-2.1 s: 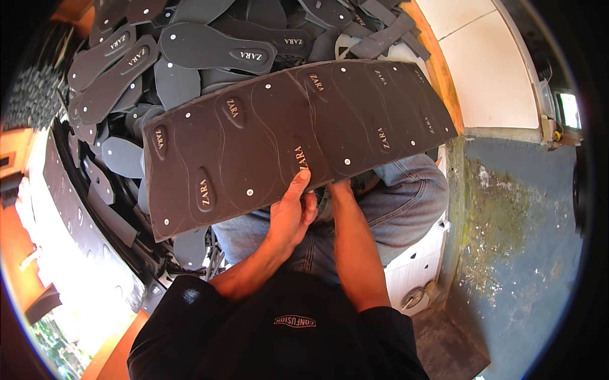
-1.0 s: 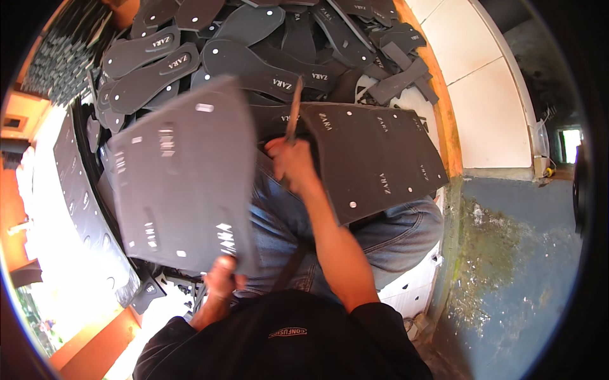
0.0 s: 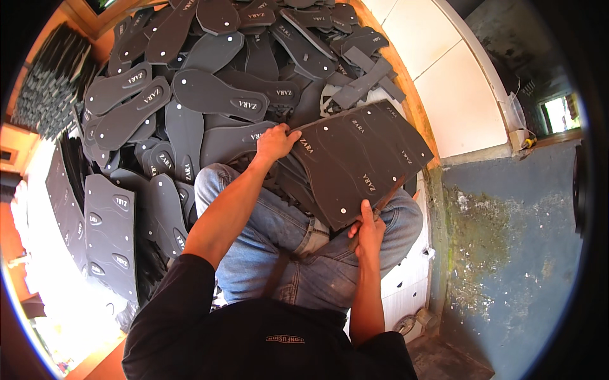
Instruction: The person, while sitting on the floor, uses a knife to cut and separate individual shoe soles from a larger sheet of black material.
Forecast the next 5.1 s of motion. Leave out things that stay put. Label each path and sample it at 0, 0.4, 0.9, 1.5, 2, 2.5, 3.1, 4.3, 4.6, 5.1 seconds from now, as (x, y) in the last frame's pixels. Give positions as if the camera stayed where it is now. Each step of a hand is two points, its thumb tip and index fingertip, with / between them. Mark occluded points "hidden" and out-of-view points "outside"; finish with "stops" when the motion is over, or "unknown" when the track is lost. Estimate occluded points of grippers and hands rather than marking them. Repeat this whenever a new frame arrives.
long-bladed knife: (382, 206) (401, 218) (400, 161) (409, 188) (380, 203) (358, 195) (370, 209) (352, 272) (352, 282) (344, 259)
black sheet printed with sole outlines: (362, 160) (347, 170) (253, 190) (300, 128) (305, 129) (295, 122) (283, 150) (295, 175) (297, 171) (287, 162)
left hand: (298, 135)/(286, 132) (278, 161)/(287, 160) (172, 167)/(194, 152) (223, 93)/(264, 96) (262, 167)/(279, 166) (303, 179)/(311, 191) (322, 208)/(333, 219) (328, 227)/(339, 243) (330, 227)/(341, 243) (322, 220)/(333, 231)
right hand: (365, 204)/(358, 212) (370, 219)/(369, 213) (386, 165)/(385, 171) (397, 175)/(392, 180) (361, 196)/(356, 202) (332, 198)/(330, 204) (344, 218)/(341, 227) (347, 288)/(349, 281) (347, 289)/(349, 284) (337, 269)/(339, 268)

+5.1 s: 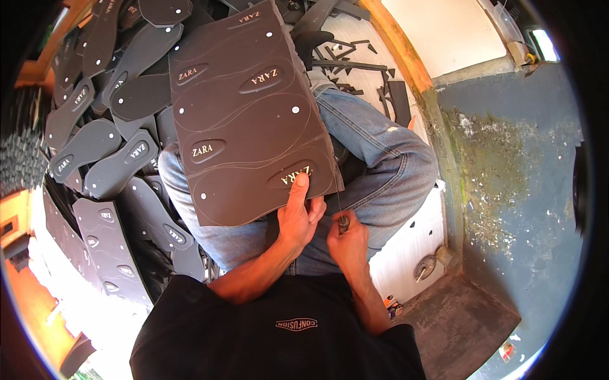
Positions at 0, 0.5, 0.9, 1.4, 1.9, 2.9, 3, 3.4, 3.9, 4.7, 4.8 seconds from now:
long-bladed knife: (341, 209) (334, 187) hidden hidden hidden hidden hidden hidden hidden hidden hidden
black sheet printed with sole outlines: (247, 116) (244, 117) (245, 120) (241, 116) (231, 106) (243, 109) (243, 108) (238, 108) (232, 108) (218, 101) (217, 101)
thin black offcut strip: hidden hidden (330, 158) (330, 158) (327, 146) (328, 131) (329, 130) (322, 119) (313, 109) (301, 90) (301, 91)
left hand: (297, 172)/(315, 182) (294, 175)/(311, 183) (292, 178)/(311, 184) (316, 240)/(313, 249) (326, 198)/(314, 187) (371, 179)/(345, 186) (370, 179)/(344, 187) (364, 178)/(334, 189) (357, 178)/(319, 193) (338, 195)/(288, 211) (335, 201)/(284, 218)
right hand: (334, 221)/(337, 220) (328, 196)/(333, 192) (320, 169)/(325, 168) (318, 146)/(319, 148) (303, 151)/(310, 148) (328, 168)/(337, 158) (326, 168)/(335, 158) (315, 144)/(319, 135) (305, 105)/(312, 109) (289, 63)/(295, 66) (286, 49)/(293, 51)

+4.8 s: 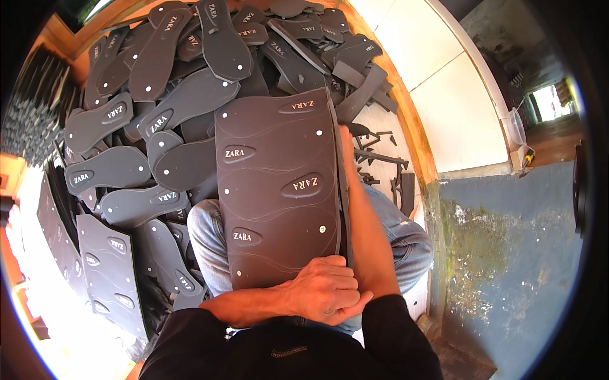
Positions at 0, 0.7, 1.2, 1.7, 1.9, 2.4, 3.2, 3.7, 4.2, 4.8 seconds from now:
long-bladed knife: hidden hidden (425, 164) (451, 147) (464, 160) (511, 228) (395, 226) (388, 239) (374, 235) (353, 252)
black sheet printed with sole outlines: (279, 190) (293, 193) (324, 181) (278, 141) (282, 152) (286, 162) (327, 187) stops
black ZARA shoe sole: (194, 164) (194, 164) (194, 164) (194, 164) (194, 164) (194, 164) (194, 164) (194, 164) (222, 167) (308, 102)
thin black offcut strip: (344, 190) (378, 153) (441, 191) (430, 206) (425, 201) (420, 202) hidden hidden hidden hidden
left hand: (364, 290)/(328, 300) (237, 217)/(234, 213) (240, 186)/(256, 180) (219, 175)/(214, 154) (219, 188)/(216, 164) (221, 180)/(222, 161) (293, 251)/(300, 249) (245, 217)/(237, 204) (211, 163)/(206, 149) (250, 219)/(239, 211)
right hand: (324, 131)/(328, 133) (347, 177)/(350, 174) (395, 183)/(398, 178) (435, 164)/(427, 172) (456, 172)/(458, 173) (507, 214)/(507, 215) (375, 232)/(371, 233) (363, 249)/(358, 248) (353, 245)/(351, 245) (335, 269)/(336, 264)

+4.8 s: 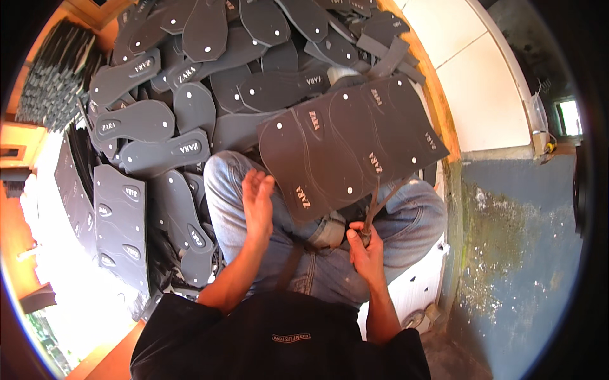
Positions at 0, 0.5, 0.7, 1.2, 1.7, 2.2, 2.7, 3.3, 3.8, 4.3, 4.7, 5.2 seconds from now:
long-bladed knife: (370, 216) (343, 250) (342, 258) (342, 258) (328, 243) (315, 215) (302, 187) (287, 154) (305, 166) (340, 235) (337, 226) (408, 164)
black sheet printed with sole outlines: (348, 145) (348, 162) (345, 171) (341, 175) (335, 178) (333, 174) (335, 173) (349, 166) (358, 154) stops
black ZARA shoe sole: hidden hidden hidden hidden hidden hidden hidden (280, 205) (254, 223) (284, 256) (290, 258) (303, 221)
left hand: (268, 170)/(258, 165) (291, 194)/(295, 199) (290, 204)/(297, 211) (290, 208)/(296, 215) (291, 211)/(296, 228) (302, 214)/(307, 232) (309, 215)/(315, 229) (294, 221)/(301, 242) (245, 258)/(254, 258) (288, 197)/(292, 210) (306, 210)/(308, 214) (296, 176)/(305, 186)
right hand: (351, 232)/(352, 228) (339, 271)/(340, 267) (342, 281)/(341, 276) (343, 274)/(341, 273) (329, 259)/(330, 261) (313, 238)/(316, 224) (306, 218)/(311, 208) (298, 183)/(304, 179) (278, 192)/(277, 197) (336, 246)/(349, 258) (338, 239)/(345, 244) (369, 183)/(367, 192)

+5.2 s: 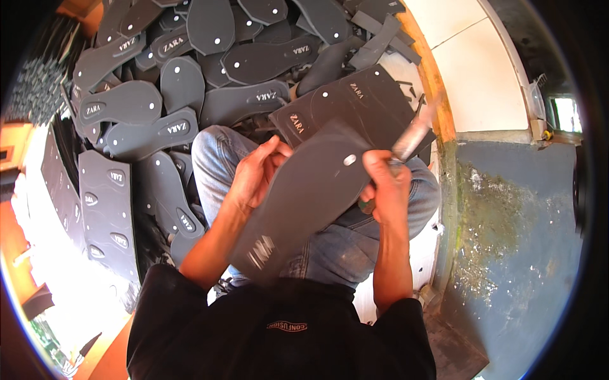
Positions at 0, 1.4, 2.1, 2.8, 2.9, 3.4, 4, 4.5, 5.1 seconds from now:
long-bladed knife: (410, 140) (360, 173) (369, 231) (370, 165) (361, 174) (335, 204) (325, 192) (384, 194) (370, 215)
black ZARA shoe sole: (300, 198) (298, 147) (306, 181) (297, 197) (294, 200) (279, 244) (287, 253) (313, 108) (298, 170)
left hand: (292, 150)/(301, 161) (333, 160)/(333, 172) (334, 206)/(336, 214) (316, 238)/(322, 226) (309, 229)/(315, 217) (280, 166)/(280, 178) (305, 186)/(294, 196) (285, 159)/(285, 149) (337, 196)/(340, 196)
right hand: (370, 158)/(367, 167) (355, 188)/(361, 196) (363, 241)/(369, 253) (345, 190)/(345, 207) (339, 203)/(340, 218) (328, 219)/(342, 229) (323, 202)/(334, 208) (365, 205)/(372, 223) (363, 225)/(369, 238)

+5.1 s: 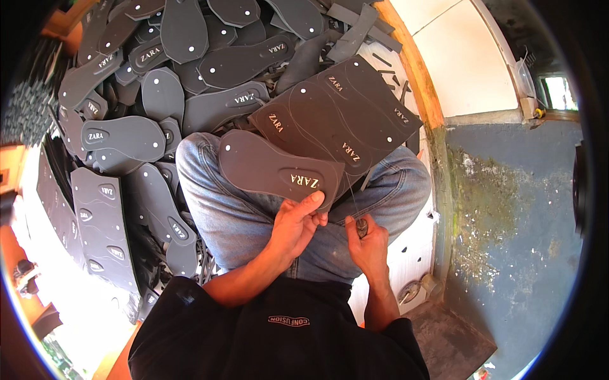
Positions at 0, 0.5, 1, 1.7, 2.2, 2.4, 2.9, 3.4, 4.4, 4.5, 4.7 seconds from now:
long-bladed knife: (357, 209) (332, 189) (346, 182) (381, 180) (399, 97) (361, 86) (343, 86) (380, 45) (413, 172) (411, 172) (416, 161)
black sheet printed with sole outlines: (338, 116) (338, 116) (338, 116) (334, 127) (244, 56) (239, 67) (210, 63) (246, 57) (249, 59) stops
black ZARA shoe sole: (279, 170) (265, 179) (142, 27) (121, 13) stops
left hand: (317, 193)/(321, 192) (307, 211)/(311, 207) (165, 62)/(170, 57) (299, 168)/(299, 164) (199, 125)/(199, 113) (191, 122)/(192, 112) (160, 137)/(163, 126) (187, 85)/(194, 70) (202, 102)/(207, 93) (202, 103)/(207, 94) (209, 104)/(215, 95)
right hand: (349, 219)/(358, 232) (337, 209)/(341, 210) (335, 203)/(342, 212) (366, 191)/(365, 199) (386, 114)/(390, 121) (363, 98)/(371, 99) (347, 102)/(357, 97) (366, 41)/(355, 48) (415, 151)/(421, 159) (412, 162)/(418, 170) (401, 193)/(405, 196)

